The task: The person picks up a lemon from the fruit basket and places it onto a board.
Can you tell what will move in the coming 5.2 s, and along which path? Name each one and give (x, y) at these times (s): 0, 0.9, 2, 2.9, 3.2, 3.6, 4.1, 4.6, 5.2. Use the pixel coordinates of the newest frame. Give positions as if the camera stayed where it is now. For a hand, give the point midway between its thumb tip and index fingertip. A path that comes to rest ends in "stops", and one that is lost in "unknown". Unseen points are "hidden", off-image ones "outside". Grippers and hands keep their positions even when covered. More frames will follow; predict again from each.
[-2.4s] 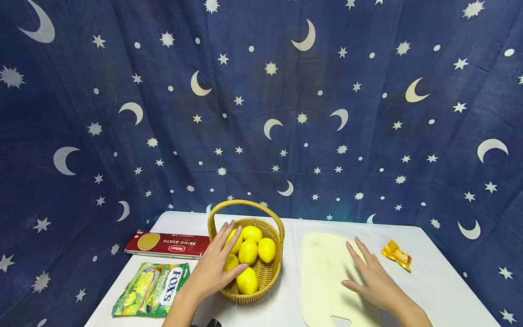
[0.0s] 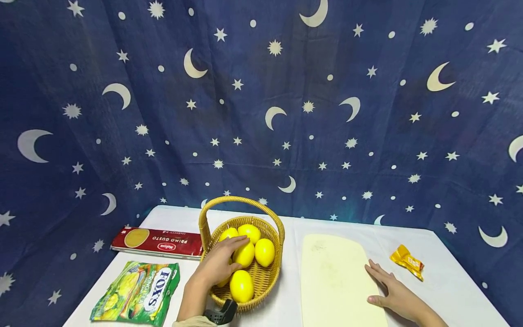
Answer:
yellow lemon: (244, 254) (245, 255) (246, 256) (246, 256) (246, 255) (248, 254) (255, 257) (284, 274) (321, 264)
left hand: (247, 254) (249, 254) (249, 257) (251, 257) (250, 256) (252, 256) (259, 259) (289, 276) (325, 266)

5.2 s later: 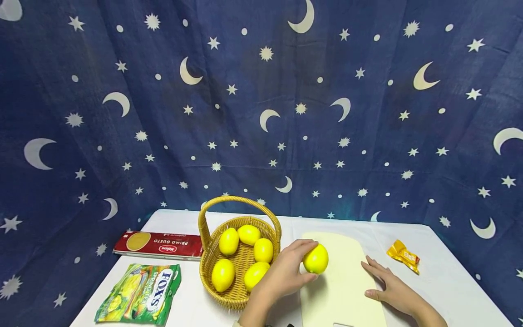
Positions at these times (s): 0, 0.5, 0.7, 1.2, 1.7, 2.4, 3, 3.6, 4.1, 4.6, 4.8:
yellow lemon: (316, 259) (323, 239) (315, 237) (311, 240) stops
left hand: (321, 261) (326, 242) (319, 239) (314, 241) (315, 242) (314, 243) (314, 243) (314, 242) (328, 243) (296, 264) (271, 261)

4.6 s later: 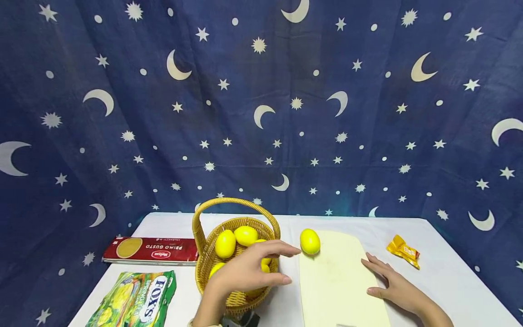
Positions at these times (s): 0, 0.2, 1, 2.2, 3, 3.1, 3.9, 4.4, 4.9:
yellow lemon: (256, 281) (256, 281) (256, 280) (257, 282) (256, 283) (255, 283) (256, 278) (265, 278) (287, 287)
left hand: (298, 267) (271, 265) (260, 280) (262, 286) (260, 287) (259, 287) (261, 281) (271, 281) (293, 290)

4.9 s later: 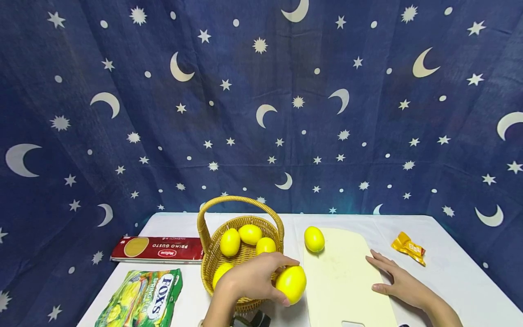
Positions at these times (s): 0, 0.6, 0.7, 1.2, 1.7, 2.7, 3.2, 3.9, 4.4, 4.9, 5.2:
yellow lemon: (291, 284) (316, 282) (319, 284) (324, 280) (324, 280) (323, 278) (318, 270) stops
left hand: (297, 287) (322, 283) (325, 284) (329, 280) (329, 279) (327, 278) (322, 271) stops

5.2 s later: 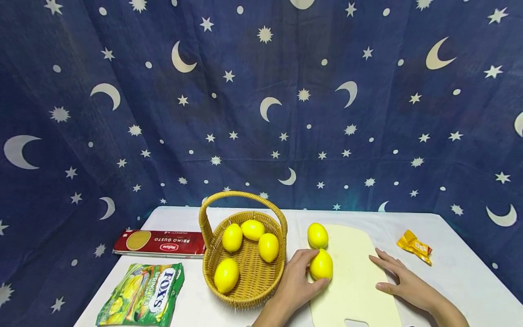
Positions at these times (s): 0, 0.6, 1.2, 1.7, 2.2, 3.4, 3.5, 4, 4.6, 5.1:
yellow lemon: (321, 265) (326, 267) (334, 271) (326, 265) stops
left hand: (326, 266) (328, 268) (333, 275) (326, 269) (326, 267) (291, 262) (279, 250) (270, 235) (275, 245) (275, 250)

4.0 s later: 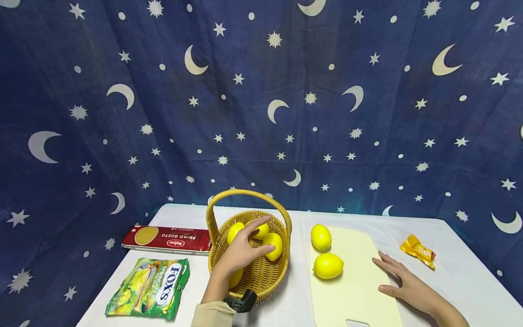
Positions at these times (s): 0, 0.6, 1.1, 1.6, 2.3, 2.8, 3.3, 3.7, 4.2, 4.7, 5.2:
left hand: (274, 233) (279, 244) (279, 249) (278, 252) (280, 257) (278, 257) (277, 255) stops

